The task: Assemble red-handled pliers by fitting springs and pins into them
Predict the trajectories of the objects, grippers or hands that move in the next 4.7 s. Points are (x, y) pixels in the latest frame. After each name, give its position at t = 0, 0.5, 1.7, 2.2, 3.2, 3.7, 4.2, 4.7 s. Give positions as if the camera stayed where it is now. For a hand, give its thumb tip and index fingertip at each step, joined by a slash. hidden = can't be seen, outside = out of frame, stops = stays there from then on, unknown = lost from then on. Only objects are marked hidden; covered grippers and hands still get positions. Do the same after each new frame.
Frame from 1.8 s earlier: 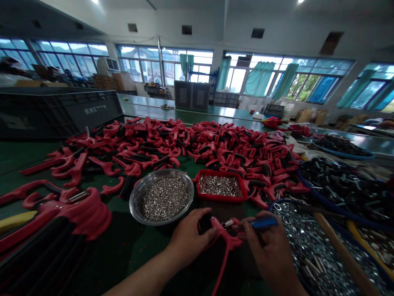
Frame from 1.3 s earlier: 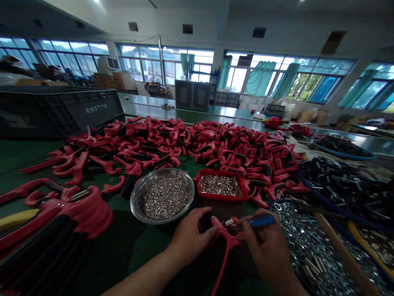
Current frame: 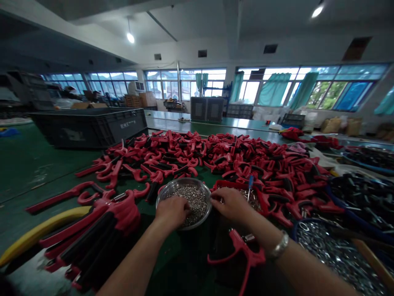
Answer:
red-handled pliers with spring: (245, 252) (245, 252) (248, 256) (249, 256) (246, 267) (246, 267) (246, 267) (243, 251)
left hand: (187, 209)/(187, 208) (185, 201)/(186, 201) (226, 230)/(226, 232) (236, 248)/(236, 247) (234, 220)/(232, 234) (235, 225)/(234, 230) (199, 198)/(198, 200) (193, 201)/(193, 201)
right hand: (214, 200)/(214, 199) (195, 203)/(197, 202) (263, 233)/(256, 228) (266, 240)/(252, 231) (240, 235)/(233, 231) (245, 230)/(242, 232) (246, 236)/(243, 237) (250, 242)/(243, 237)

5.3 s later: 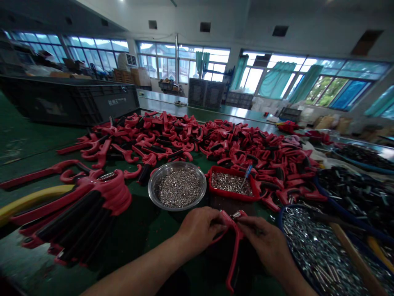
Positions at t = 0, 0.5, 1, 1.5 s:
right hand: (241, 224)/(236, 221) (241, 225)/(234, 220) (244, 230)/(231, 219) (253, 243)/(236, 221)

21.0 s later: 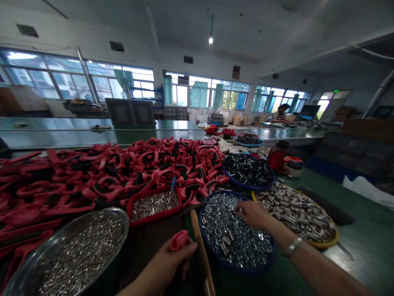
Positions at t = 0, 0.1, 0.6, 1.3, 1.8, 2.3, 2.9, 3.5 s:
single red and black plier handle: (179, 245) (188, 244) (211, 218) (221, 215) (225, 209) (222, 208) (213, 231) (157, 231)
small metal ring fitting: hidden hidden (234, 208) (238, 207) (242, 209) (245, 209) (230, 225) (185, 234)
left hand: (198, 241)/(191, 249) (208, 242)/(200, 248) (212, 222)/(213, 221) (222, 220)/(221, 219) (223, 213)/(224, 211) (231, 216)/(231, 211) (227, 234)/(226, 231) (180, 223)/(180, 226)
right hand: (236, 213)/(237, 212) (234, 211)/(235, 210) (236, 210)/(236, 208) (236, 203)/(245, 213) (243, 205)/(242, 209) (247, 204)/(244, 207) (230, 217)/(234, 221) (186, 222)/(187, 227)

